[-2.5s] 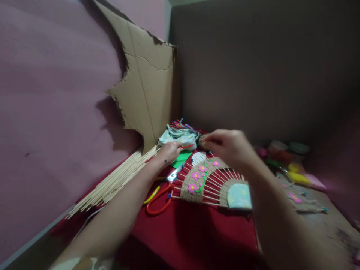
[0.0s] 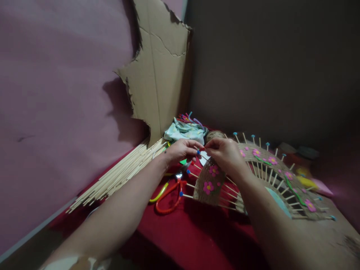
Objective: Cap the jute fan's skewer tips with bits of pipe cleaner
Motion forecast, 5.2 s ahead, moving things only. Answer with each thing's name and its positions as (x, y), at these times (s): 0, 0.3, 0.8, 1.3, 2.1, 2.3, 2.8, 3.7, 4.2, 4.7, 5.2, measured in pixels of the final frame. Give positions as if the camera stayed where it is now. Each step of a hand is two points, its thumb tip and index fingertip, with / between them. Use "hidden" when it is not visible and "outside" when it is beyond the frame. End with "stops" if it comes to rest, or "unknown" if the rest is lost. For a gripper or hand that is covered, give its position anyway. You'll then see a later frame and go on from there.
red and yellow handled scissors: (174, 185) (174, 185) (174, 185) (174, 185) (174, 185) (174, 185) (174, 185) (174, 185) (174, 185) (174, 185) (163, 192)
red pipe cleaner: (201, 149) (201, 149) (199, 150) (199, 151) (197, 155) (197, 155) (200, 152) (200, 152) (198, 153) (188, 149) (187, 152)
left hand: (199, 155)/(204, 151) (200, 155)/(202, 153) (196, 152)/(199, 153) (200, 150)/(200, 152) (193, 159)/(197, 159) (195, 156)/(197, 158) (203, 154)/(200, 156) (199, 157)/(201, 158) (195, 156)/(198, 158) (177, 173)/(174, 174) (154, 198)/(158, 191)
right hand: (208, 149)/(204, 150) (209, 149)/(204, 149) (206, 150)/(201, 151) (202, 153)/(198, 154) (204, 154)/(198, 155) (201, 156)/(197, 157) (205, 152)/(202, 154) (205, 152)/(200, 152) (205, 152)/(200, 151) (208, 149)/(203, 148) (209, 150)/(203, 149)

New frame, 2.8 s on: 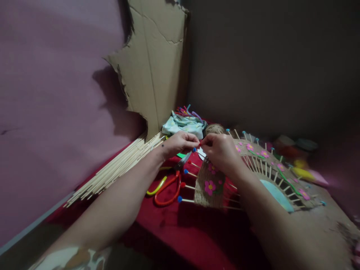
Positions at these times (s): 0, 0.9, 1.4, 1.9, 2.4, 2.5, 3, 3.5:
red and yellow handled scissors: (172, 178) (172, 178) (172, 178) (172, 178) (161, 186) (155, 180) (173, 159) (173, 162)
red pipe cleaner: (199, 145) (198, 144) (197, 145) (186, 142) (185, 145) (185, 146) (190, 146) (188, 147)
left hand: (202, 146)/(199, 149) (197, 150)/(199, 151) (194, 149)/(196, 151) (175, 166)/(172, 167) (152, 191)/(157, 185) (146, 190)/(148, 182) (163, 160)/(168, 157) (162, 163)/(174, 161)

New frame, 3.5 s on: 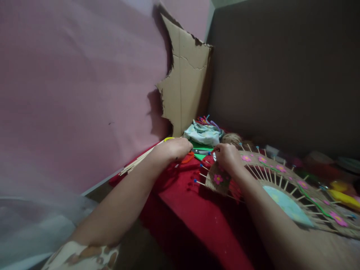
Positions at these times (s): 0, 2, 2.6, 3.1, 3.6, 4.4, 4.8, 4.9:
red and yellow handled scissors: (190, 154) (200, 160) (194, 162) (180, 156) stops
red pipe cleaner: (204, 149) (205, 155) (194, 150) hidden hidden hidden (199, 154) (201, 153)
left hand: (181, 156)/(190, 156) (198, 160)/(197, 163) (188, 167)/(188, 164) (213, 155)/(217, 156) (214, 155)/(211, 156) (206, 146)/(208, 148) (206, 149)/(204, 146) (202, 146)/(202, 146)
right hand: (218, 151)/(214, 151) (216, 155)/(213, 156) (218, 153)/(214, 153) (218, 152)/(215, 153) (216, 153)/(214, 155) (215, 156)/(213, 158) (212, 160)/(210, 162) (212, 160)/(210, 162)

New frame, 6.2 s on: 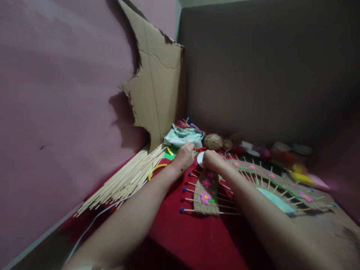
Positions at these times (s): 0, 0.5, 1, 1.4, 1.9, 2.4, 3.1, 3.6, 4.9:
red pipe cleaner: (199, 150) (204, 148) (209, 149) (210, 151) (209, 152) (207, 152) (204, 152) stops
left hand: (193, 151)/(196, 152) (202, 151)/(203, 151) (210, 151)/(209, 151) (211, 153)/(210, 152) (209, 154)/(209, 154) (208, 155)/(207, 155) (200, 153)/(202, 157) (202, 154)/(204, 157) (200, 156)/(203, 160)
right hand: (205, 163)/(204, 160) (212, 152)/(209, 153) (214, 151)/(211, 149) (214, 151)/(210, 151) (216, 153)/(209, 153) (213, 152)/(208, 154) (209, 155)/(203, 155) stops

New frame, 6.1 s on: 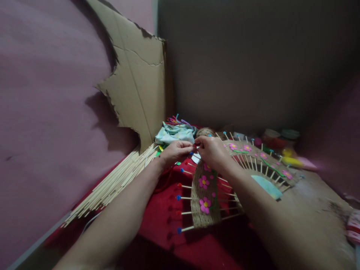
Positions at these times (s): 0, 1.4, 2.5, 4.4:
red and yellow handled scissors: (164, 177) (165, 173) (163, 166) hidden
red pipe cleaner: (195, 146) (185, 151) (185, 153) (185, 154)
left hand: (196, 148)/(194, 154) (155, 179)/(160, 174) (155, 164)/(162, 155) unknown
right hand: (200, 147)/(194, 145) (202, 147)/(197, 147) (202, 148)/(197, 148) (202, 150)/(197, 151)

